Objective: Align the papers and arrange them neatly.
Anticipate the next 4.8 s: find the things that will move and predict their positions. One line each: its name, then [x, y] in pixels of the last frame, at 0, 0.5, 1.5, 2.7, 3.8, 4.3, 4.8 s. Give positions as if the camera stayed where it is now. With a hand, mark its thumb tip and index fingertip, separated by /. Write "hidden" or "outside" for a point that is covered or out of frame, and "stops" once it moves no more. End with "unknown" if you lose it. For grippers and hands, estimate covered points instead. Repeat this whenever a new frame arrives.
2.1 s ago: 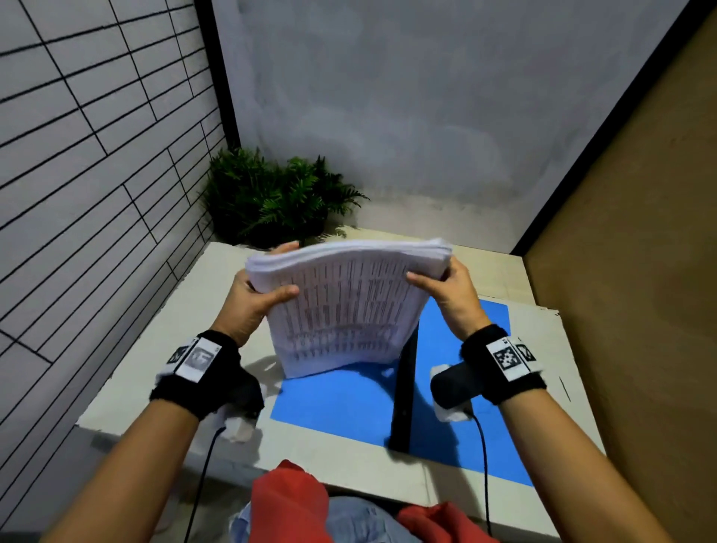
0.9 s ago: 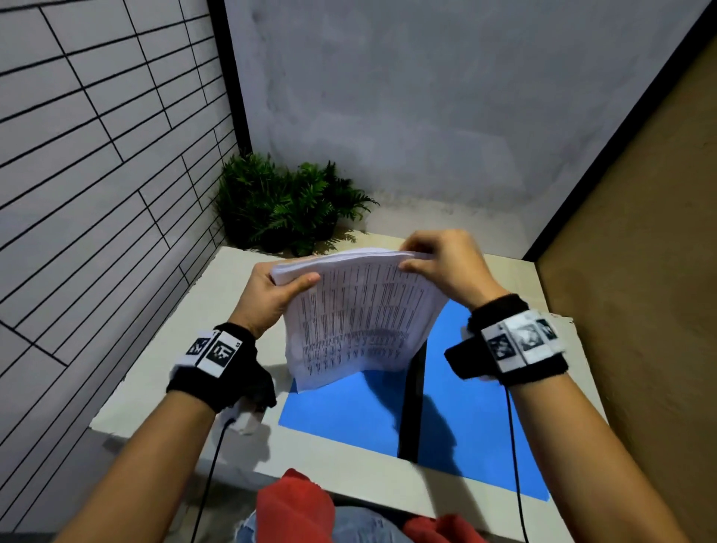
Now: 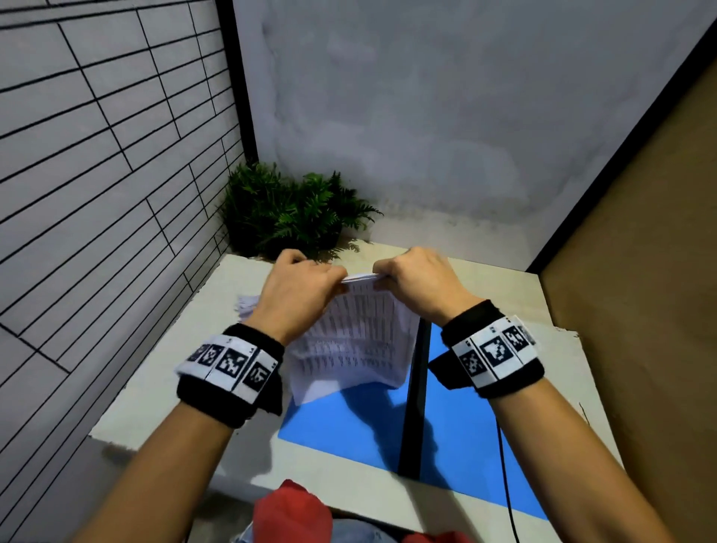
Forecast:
stack of printed papers: [350, 336] [353, 336] [358, 313] [357, 337] [359, 332] stops
left hand: [351, 284]/[340, 281] [285, 272]/[294, 273] [301, 292]/[303, 265] [322, 319]/[325, 288] [324, 322]/[327, 292] [319, 306]/[317, 282] [322, 319]/[323, 290]
right hand: [371, 275]/[376, 276] [407, 279]/[401, 278] [420, 287]/[427, 268] [398, 299]/[452, 225] [406, 306]/[438, 265] [417, 303]/[422, 286] [397, 326]/[424, 253]

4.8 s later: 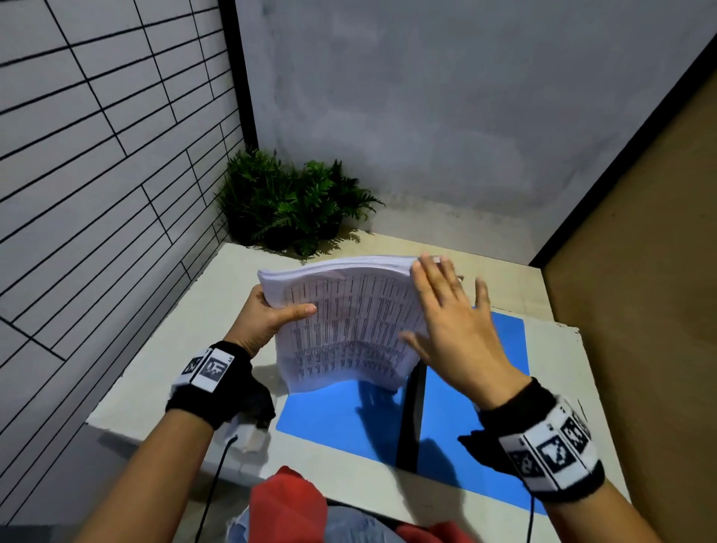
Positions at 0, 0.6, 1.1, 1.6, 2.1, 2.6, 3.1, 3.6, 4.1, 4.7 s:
left hand: [317, 313]/[319, 283] [311, 313]/[314, 287] [304, 315]/[307, 284] [301, 316]/[305, 280] [302, 317]/[302, 281] [302, 303]/[298, 278] [303, 297]/[300, 277] [304, 303]/[302, 281] [302, 304]/[302, 285] [303, 294]/[295, 270]
right hand: [393, 322]/[423, 247] [414, 294]/[447, 245] [440, 277]/[438, 272] [432, 277]/[429, 275] [421, 288]/[427, 281] [429, 285]/[440, 246] [428, 279]/[418, 264] [428, 264]/[429, 262] [440, 273]/[429, 277] [411, 278]/[412, 264]

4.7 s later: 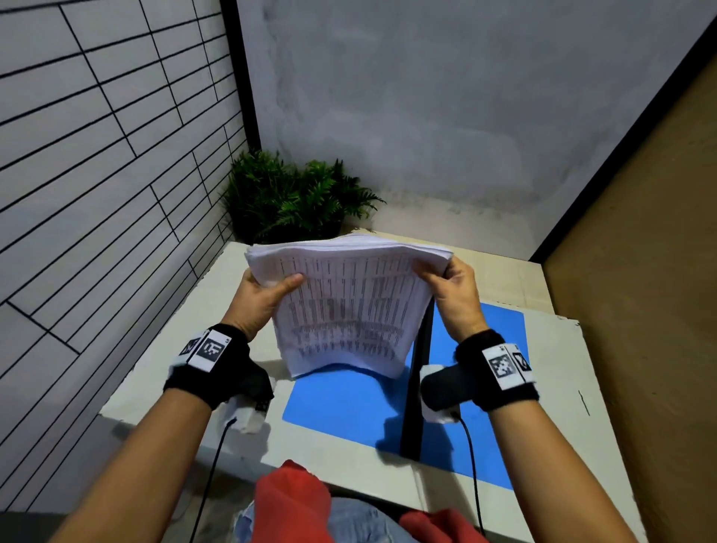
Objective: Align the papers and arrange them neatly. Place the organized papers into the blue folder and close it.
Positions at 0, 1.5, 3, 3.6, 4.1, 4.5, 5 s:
stack of printed papers: [350, 308] [356, 318] [370, 347] [373, 349] [371, 350] [372, 351] [322, 305]
blue folder with black spine: [417, 381] [417, 381] [417, 381] [417, 381] [424, 362] [416, 337] [361, 343]
left hand: [309, 283]/[301, 261] [323, 304]/[320, 286] [329, 374]/[316, 358] [330, 374]/[314, 348] [328, 374]/[313, 348] [328, 374]/[313, 347] [337, 351]/[324, 354]
right hand: [412, 268]/[413, 254] [386, 321]/[391, 305] [410, 400]/[426, 380] [481, 399]/[509, 406] [519, 424]/[538, 438] [478, 364]/[455, 361] [350, 410]/[346, 381]

